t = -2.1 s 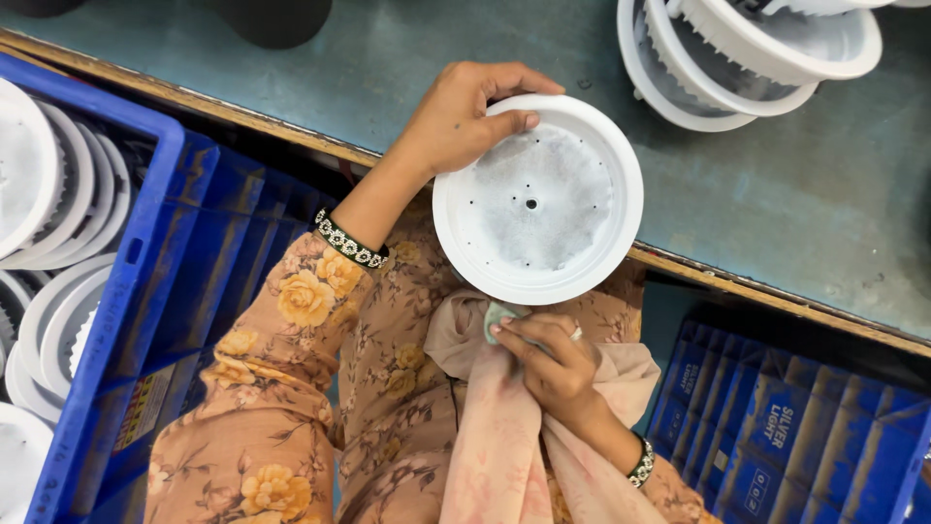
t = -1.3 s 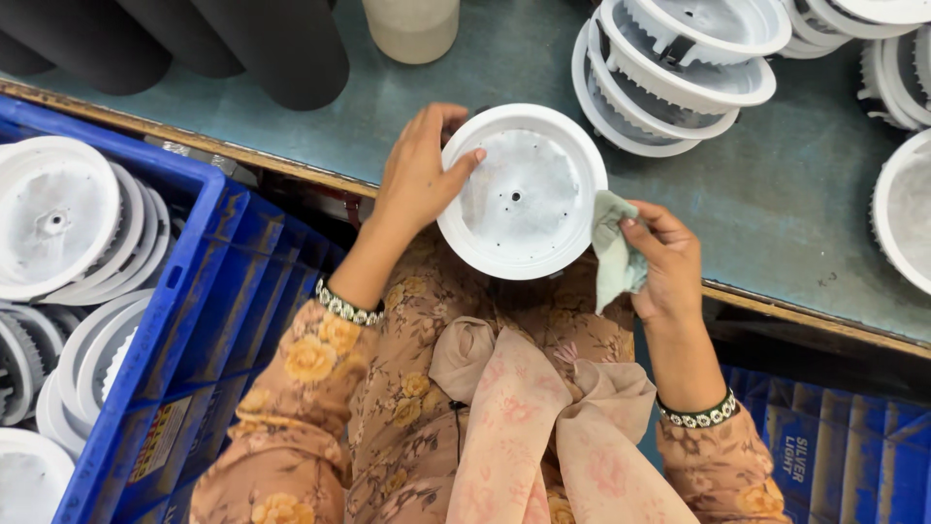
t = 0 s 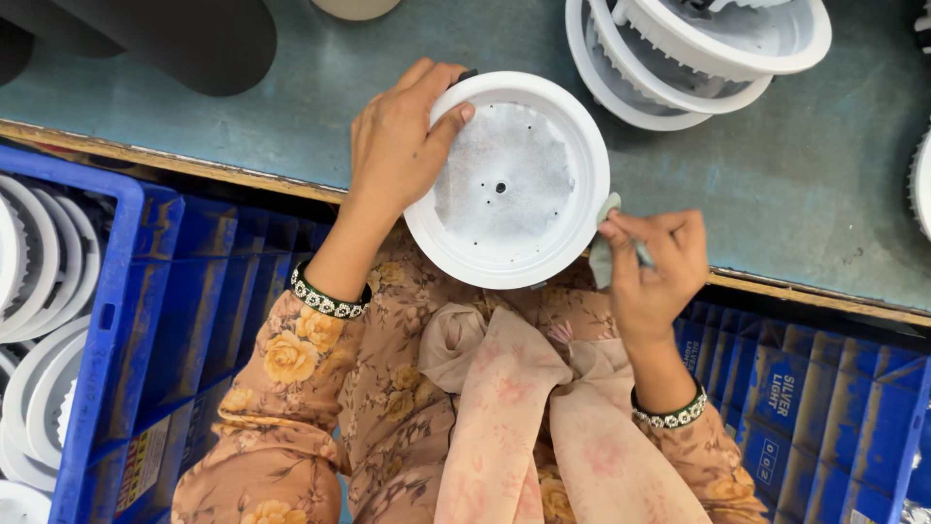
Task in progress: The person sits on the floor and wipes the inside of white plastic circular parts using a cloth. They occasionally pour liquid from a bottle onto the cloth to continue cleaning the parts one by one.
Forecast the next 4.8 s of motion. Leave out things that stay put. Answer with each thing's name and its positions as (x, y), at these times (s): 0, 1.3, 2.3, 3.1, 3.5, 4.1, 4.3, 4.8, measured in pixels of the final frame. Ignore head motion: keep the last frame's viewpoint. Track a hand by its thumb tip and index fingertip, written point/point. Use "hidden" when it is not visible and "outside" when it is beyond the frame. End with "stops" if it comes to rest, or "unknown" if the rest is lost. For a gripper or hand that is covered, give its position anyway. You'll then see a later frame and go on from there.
small pale green cloth: (605, 242) (553, 278) (581, 249) (554, 273) (563, 258) (607, 214) (556, 272) (581, 246)
right hand: (604, 244)/(602, 234) (582, 276)/(571, 271) (567, 250)/(584, 258) (550, 263)/(569, 271) (560, 250)/(581, 262) (593, 199)/(608, 203) (557, 283)/(549, 276) (570, 228)/(588, 240)

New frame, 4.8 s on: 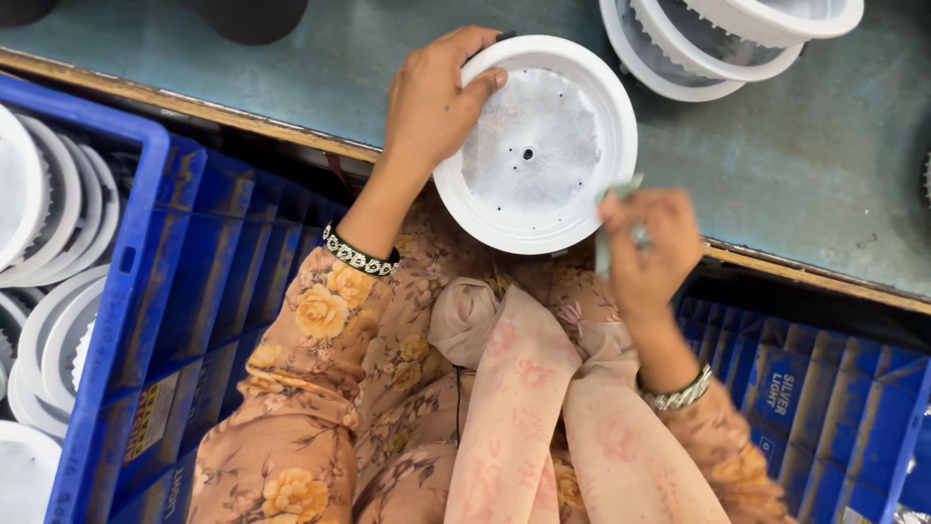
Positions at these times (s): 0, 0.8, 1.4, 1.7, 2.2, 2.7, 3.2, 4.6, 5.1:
white plastic circular part: (534, 146) (516, 143) (549, 137) (539, 130) (547, 119) (550, 127) stops
small pale green cloth: (611, 218) (651, 221) (645, 258) (674, 230) (656, 92) (580, 236) (629, 195) (634, 209) (642, 200)
left hand: (501, 69)/(501, 41) (482, 76)/(467, 17) (472, 112)/(439, 81) (516, 62)/(523, 18) (508, 51)/(519, 11) (514, 63)/(529, 17) (511, 61)/(527, 17) (513, 71)/(527, 27) (512, 71)/(523, 26)
right hand: (601, 199)/(619, 213) (669, 171)/(673, 177) (662, 209)/(657, 206) (710, 194)/(712, 187) (656, 120)/(648, 99) (577, 259)/(567, 247) (633, 173)/(649, 153) (642, 180)/(654, 170) (650, 169)/(663, 156)

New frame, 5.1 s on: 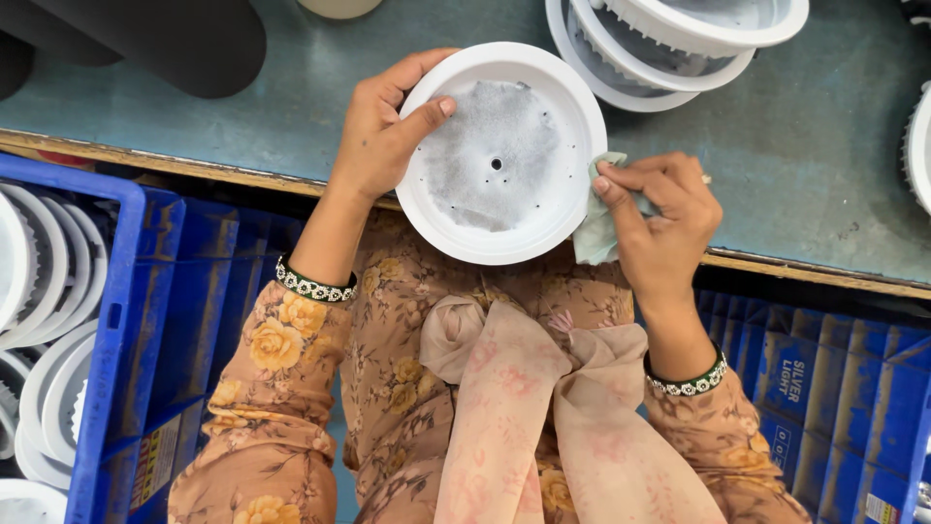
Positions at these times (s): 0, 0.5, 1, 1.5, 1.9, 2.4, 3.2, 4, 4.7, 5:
small pale green cloth: (598, 215) (511, 308) (589, 215) (544, 272) (614, 256) (574, 243) (604, 205) (600, 158) (594, 219) (567, 270)
right hand: (602, 185)/(612, 172) (524, 287)/(527, 280) (600, 174)/(611, 165) (556, 250)/(564, 248) (643, 226)/(658, 210) (594, 205)/(592, 197) (611, 155)/(620, 140) (608, 108)/(607, 108) (608, 179)/(609, 172) (588, 236)/(578, 230)

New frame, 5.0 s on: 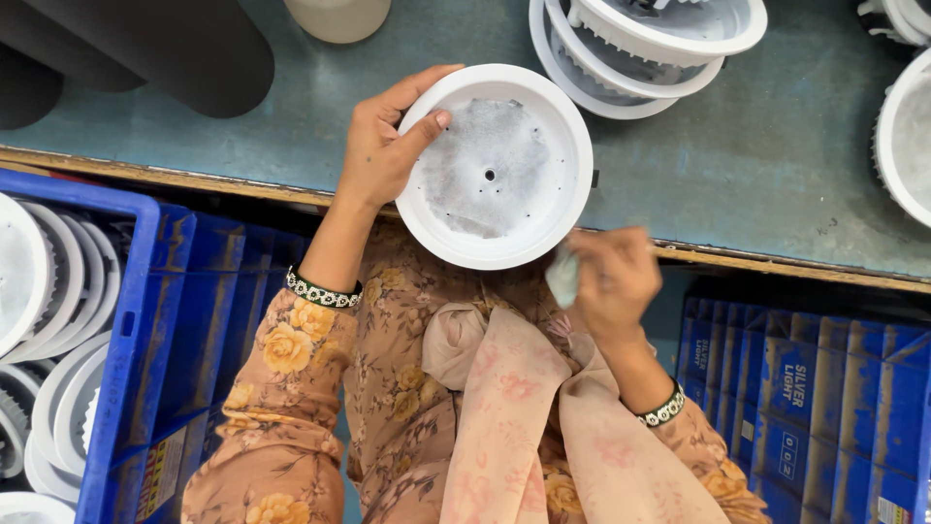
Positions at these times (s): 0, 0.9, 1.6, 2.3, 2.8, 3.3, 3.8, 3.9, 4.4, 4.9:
white plastic circular part: (493, 167) (497, 165) (489, 168) (478, 160) (483, 166) (482, 168) (487, 168) (486, 166) (511, 154) (277, 292)
small pale green cloth: (563, 275) (580, 258) (571, 251) (393, 221) (546, 288) (548, 324) (532, 330) (534, 331) (546, 320) (563, 290)
left hand: (451, 119)/(455, 72) (451, 117)/(456, 75) (448, 119)/(455, 75) (430, 105)/(443, 78) (434, 112)/(448, 80) (419, 109)/(447, 79) (395, 85)/(452, 84) (395, 82)/(449, 82) (463, 108)/(469, 87) (181, 305)/(163, 272)
right hand: (582, 242)/(572, 236) (590, 218)/(588, 213) (583, 236)/(572, 228) (396, 233)/(384, 233) (549, 273)/(540, 269) (541, 297)/(543, 288) (520, 307)/(520, 297) (523, 305)/(524, 295) (535, 291)/(532, 284) (551, 257)/(538, 259)

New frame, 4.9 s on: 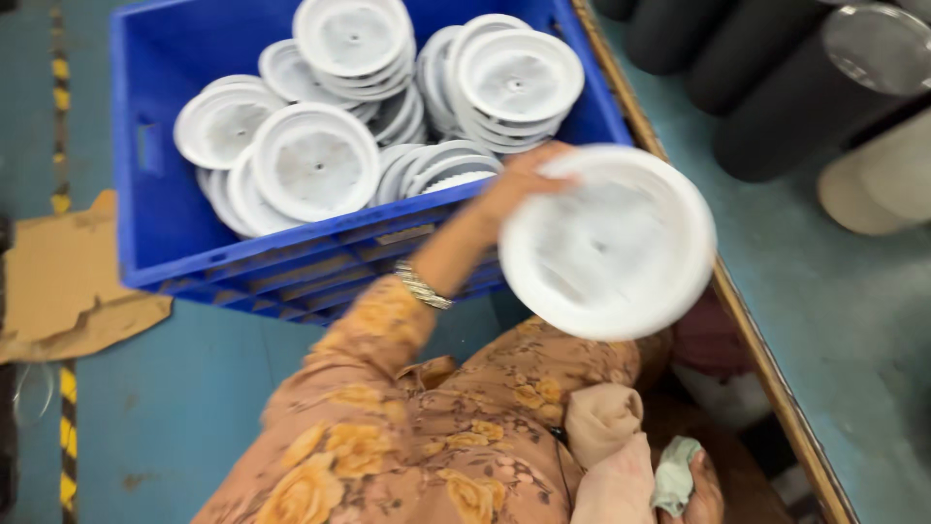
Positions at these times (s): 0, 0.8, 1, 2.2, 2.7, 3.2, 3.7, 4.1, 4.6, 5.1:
white plastic circular part: (607, 242) (229, 125) hidden hidden hidden hidden hidden hidden hidden hidden
white plastic circular part: outside outside outside outside outside outside outside (871, 370) (912, 355) outside
small pale green cloth: (675, 475) (680, 470) (682, 461) (682, 448) (680, 456) (690, 478) (686, 477) outside outside (883, 491)
left hand: (572, 188)/(581, 166) (312, 128)/(303, 116) (379, 127)/(371, 117) outside outside (759, 344)/(790, 358) (870, 318)/(909, 272) (865, 316)/(878, 311) (877, 327)/(895, 321) (878, 328)/(888, 324)
right hand: (700, 445)/(683, 433) (704, 447)/(695, 438) (716, 445)/(707, 433) (706, 439)/(698, 427) (709, 450)/(698, 434) (719, 465)/(717, 454) (728, 477)/(723, 459) outside outside (811, 470)/(820, 448)

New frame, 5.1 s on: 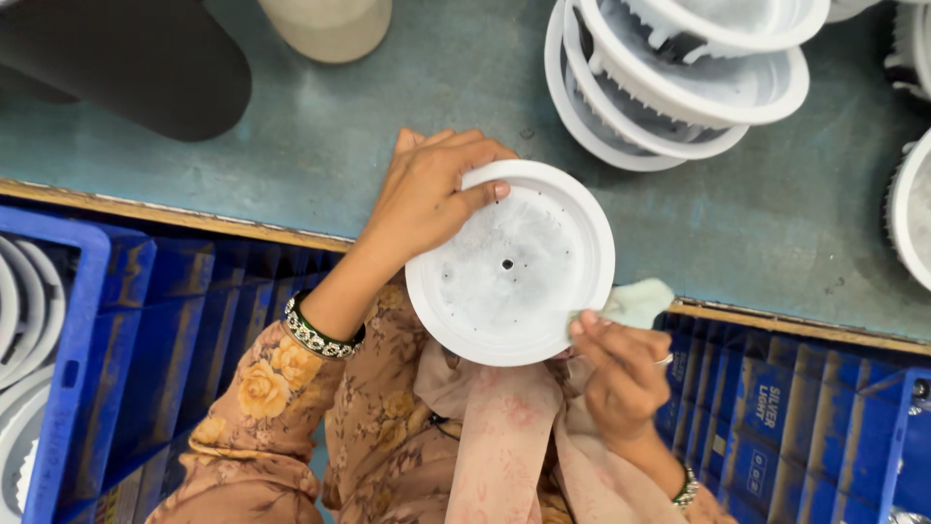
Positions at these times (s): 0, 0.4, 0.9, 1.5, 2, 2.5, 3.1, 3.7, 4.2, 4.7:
white plastic circular part: (509, 262) (512, 253) (472, 232) (447, 218) (466, 215) (466, 211) (453, 205) (503, 250) (513, 253) (504, 251)
small pale green cloth: (634, 306) (514, 351) (564, 340) (524, 326) (490, 324) (565, 325) (543, 318) (636, 271) (545, 163) (591, 262)
left hand: (510, 189)/(513, 171) (499, 181)/(507, 163) (463, 165)/(467, 135) (441, 154)/(435, 138) (457, 156)/(449, 134) (444, 159)/(434, 133) (439, 153)/(427, 133) (478, 182)/(478, 166) (486, 187)/(485, 168) (478, 187)/(482, 167)
right hand: (590, 338)/(577, 325) (517, 370)/(503, 354) (572, 358)/(559, 347) (483, 374)/(472, 351) (468, 367)/(449, 351) (539, 370)/(528, 356) (511, 349)/(498, 341) (663, 268)/(652, 254) (576, 192)/(552, 179) (607, 272)/(587, 265)

